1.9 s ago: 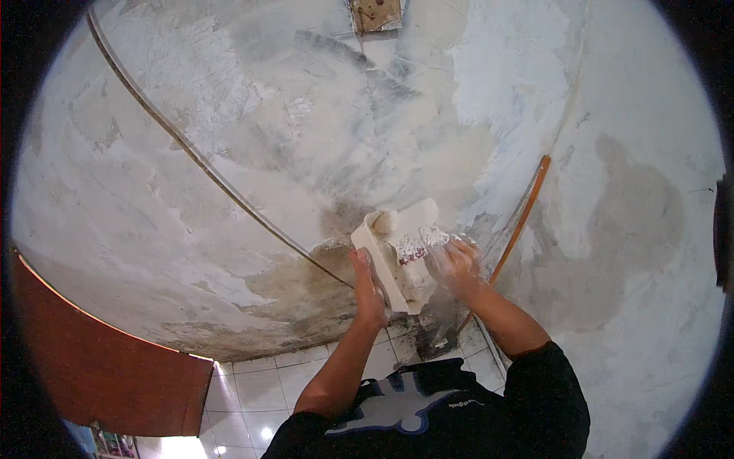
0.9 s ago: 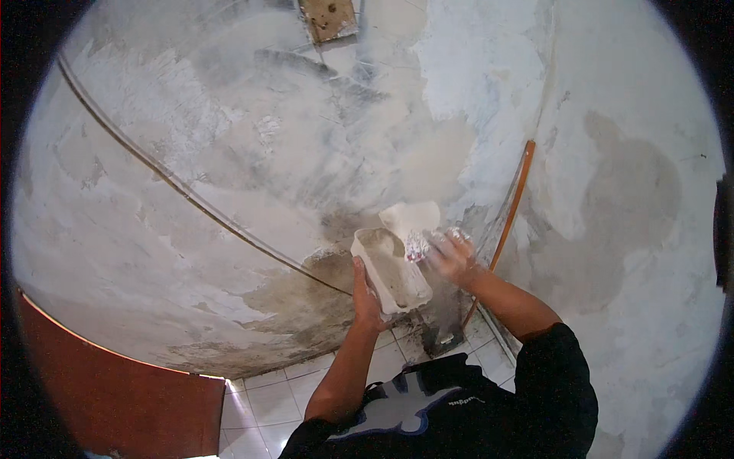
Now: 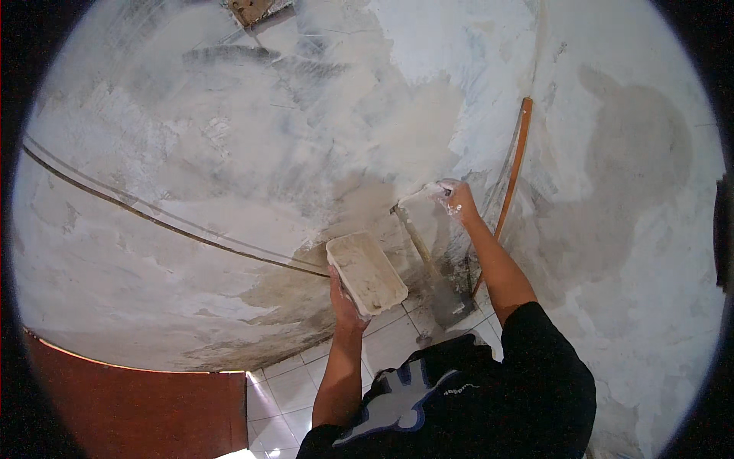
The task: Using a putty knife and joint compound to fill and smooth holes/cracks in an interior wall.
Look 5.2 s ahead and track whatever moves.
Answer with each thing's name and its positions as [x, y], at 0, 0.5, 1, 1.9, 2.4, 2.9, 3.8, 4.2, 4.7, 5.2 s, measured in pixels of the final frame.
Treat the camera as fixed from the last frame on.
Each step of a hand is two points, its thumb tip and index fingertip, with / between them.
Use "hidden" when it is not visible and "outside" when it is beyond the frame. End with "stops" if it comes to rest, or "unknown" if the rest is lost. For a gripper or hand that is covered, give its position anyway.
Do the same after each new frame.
white plastic compound tub: [367, 273] [378, 266] [366, 277] [355, 275] [354, 269] [367, 277] [386, 243] [398, 241] [391, 259] [369, 263]
compound-covered putty knife: [427, 193] [448, 185] [437, 214] [413, 212] [421, 185] [454, 217] [446, 198] [475, 202] [440, 205] [438, 174]
left hand: [332, 268]/[351, 253] [343, 261]/[362, 245] [334, 272]/[353, 257] [322, 272]/[340, 257] [324, 267]/[342, 254] [335, 271]/[354, 257] [356, 237]/[373, 228] [373, 233]/[387, 224] [363, 252]/[380, 240] [339, 258]/[356, 245]
right hand: [432, 194]/[438, 186] [465, 193]/[473, 191] [443, 222]/[445, 210] [415, 217]/[414, 203] [439, 190]/[441, 182] [455, 223]/[464, 215] [440, 202]/[447, 203] [482, 213]/[482, 214] [449, 212]/[447, 202] [451, 179]/[451, 171]

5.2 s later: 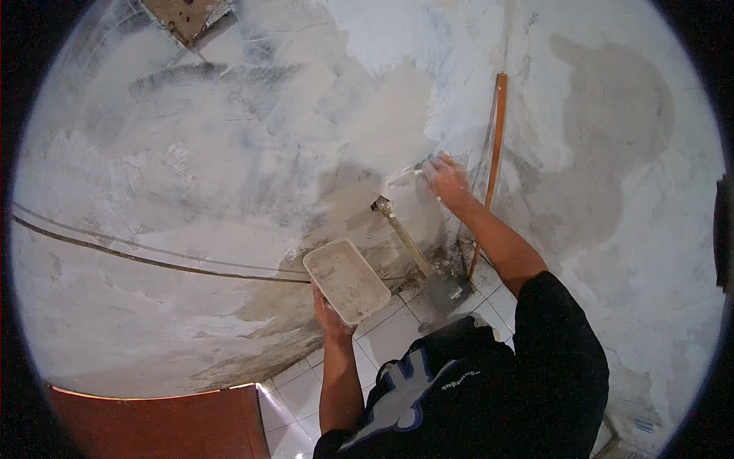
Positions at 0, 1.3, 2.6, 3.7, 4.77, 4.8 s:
white plastic compound tub: [346, 282] [310, 312] [330, 303] [305, 312] [306, 297] [307, 296]
compound-covered putty knife: [412, 173] [388, 204] [444, 185] [373, 200] [398, 216] [401, 212]
left hand: [314, 282]/[330, 264] [277, 315]/[295, 294] [294, 304]/[314, 285] [274, 313]/[291, 295] [276, 298]/[293, 279] [277, 297]/[294, 278]
right hand: [427, 177]/[426, 168] [399, 213]/[409, 209] [449, 186]/[455, 182] [382, 202]/[376, 198] [410, 218]/[413, 210] [407, 219]/[411, 211]

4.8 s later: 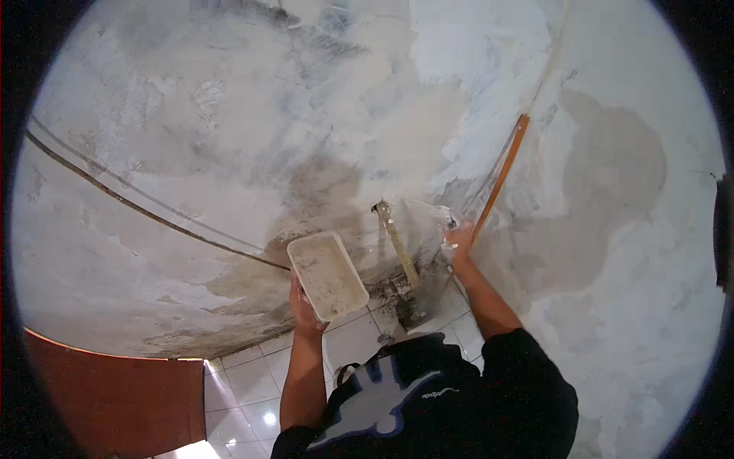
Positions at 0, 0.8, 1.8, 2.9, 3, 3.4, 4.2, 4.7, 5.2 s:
white plastic compound tub: [327, 277] [365, 246] [394, 236] [374, 260] [361, 276] [281, 370] outside outside [181, 447]
compound-covered putty knife: [434, 213] [436, 183] [451, 191] [473, 237] [456, 261] [324, 393] outside outside outside
left hand: [293, 270]/[315, 254] [332, 240]/[349, 228] [368, 228]/[382, 220] [349, 251]/[367, 245] [334, 266]/[355, 258] [247, 358]/[273, 344] [158, 455]/[170, 450] [158, 447]/[175, 442] [159, 434]/[175, 431]
right hand: [439, 222]/[443, 215] [442, 189]/[451, 180] [453, 193]/[449, 190] [474, 241]/[477, 241] [459, 264]/[459, 261] [327, 390]/[318, 385] outside outside [188, 455]/[189, 446]

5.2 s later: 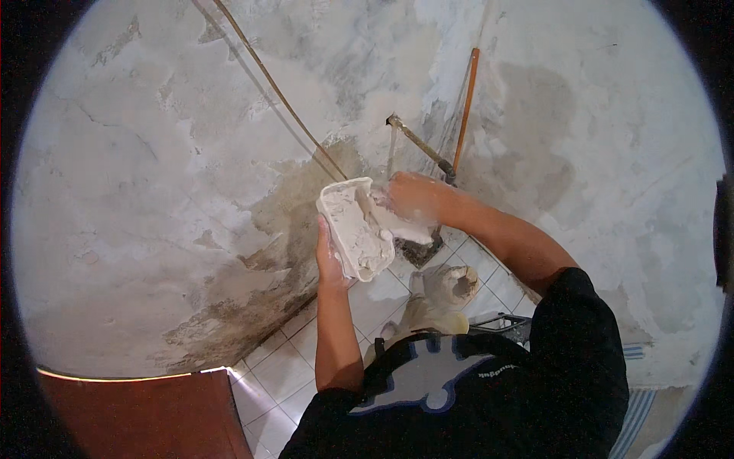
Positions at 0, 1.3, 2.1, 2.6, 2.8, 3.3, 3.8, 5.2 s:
white plastic compound tub: [356, 228] [385, 152] [399, 119] [408, 105] [425, 101] [416, 98] [452, 99] [427, 92]
compound-covered putty knife: [400, 223] [424, 135] [416, 90] [402, 94] [434, 91] [425, 75] [442, 96] [447, 77]
left hand: [319, 218]/[345, 202] [359, 149]/[366, 144] [385, 110]/[378, 112] [394, 96]/[388, 96] [408, 91]/[407, 92] [409, 91]/[394, 93] [441, 89]/[431, 87] [411, 83]/[411, 82]
right hand: [385, 207]/[381, 195] [438, 136]/[433, 135] [411, 99]/[412, 103] [405, 105]/[408, 108] [427, 94]/[429, 97] [419, 81]/[423, 86] [445, 101]/[444, 101] [444, 79]/[446, 84]

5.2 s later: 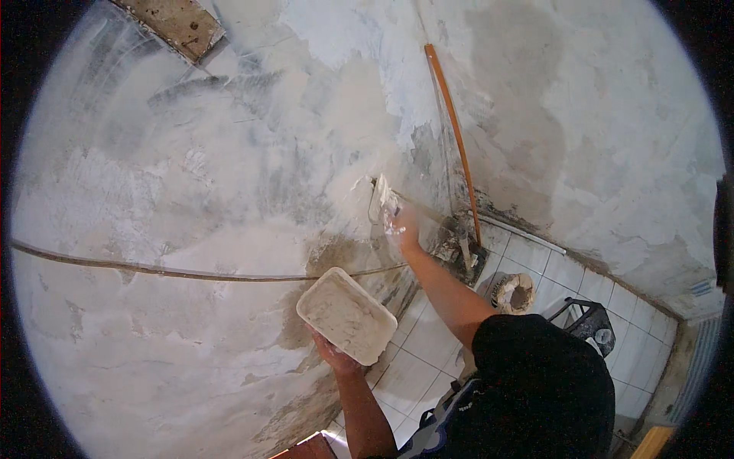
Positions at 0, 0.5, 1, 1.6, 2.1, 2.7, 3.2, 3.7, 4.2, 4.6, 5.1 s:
white plastic compound tub: [346, 316] [336, 320] [323, 335] [309, 346] [319, 338] [319, 352] [311, 430] outside outside outside outside
compound-covered putty knife: [388, 200] [354, 191] [395, 190] [371, 231] [345, 193] [378, 280] [344, 432] [354, 457] [365, 452] outside outside
left hand: [313, 335]/[320, 307] [298, 342]/[302, 318] [290, 359]/[291, 328] [274, 370]/[275, 345] [293, 360]/[285, 336] [283, 370]/[291, 342] [279, 441]/[287, 413] outside/[295, 446] outside outside outside
right hand: [384, 210]/[391, 210] [339, 222]/[348, 220] [383, 187]/[396, 196] [363, 248]/[369, 244] [349, 218]/[351, 218] [393, 287]/[390, 277] [360, 448]/[355, 431] outside/[351, 455] outside/[373, 451] outside outside

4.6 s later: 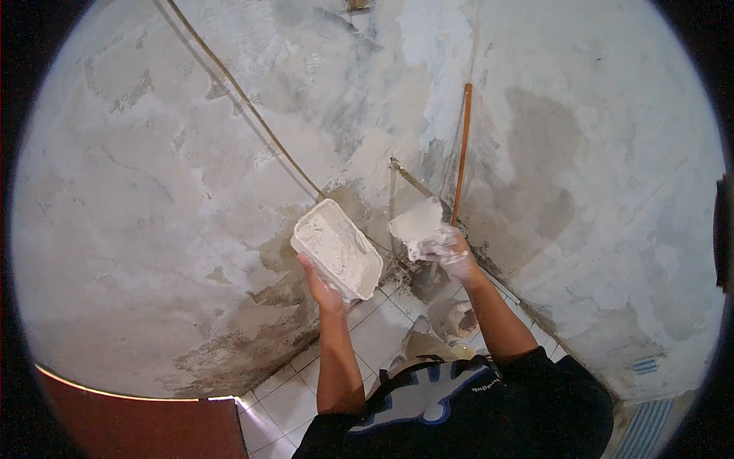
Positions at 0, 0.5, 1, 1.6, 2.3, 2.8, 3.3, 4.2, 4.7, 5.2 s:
white plastic compound tub: [337, 249] [342, 218] [374, 137] [357, 118] [356, 115] [367, 126] [363, 128] [380, 123] [374, 115] [366, 115]
compound-covered putty knife: [420, 227] [383, 206] [420, 121] [380, 109] [369, 123] [408, 113] [402, 158] [416, 140] [416, 116] [385, 133]
left hand: [300, 256]/[314, 234] [314, 223]/[316, 206] [353, 129]/[353, 134] [341, 111]/[338, 112] [346, 109]/[338, 112] [346, 117]/[350, 117] [340, 117]/[347, 118] [362, 112]/[360, 113] [360, 104]/[353, 103] [353, 107]/[348, 104]
right hand: [423, 249]/[425, 239] [390, 215]/[389, 208] [422, 128]/[421, 131] [381, 124]/[381, 125] [371, 137]/[372, 137] [404, 124]/[405, 127] [404, 157]/[407, 160] [408, 141]/[411, 147] [411, 123]/[413, 124] [397, 142]/[396, 140]

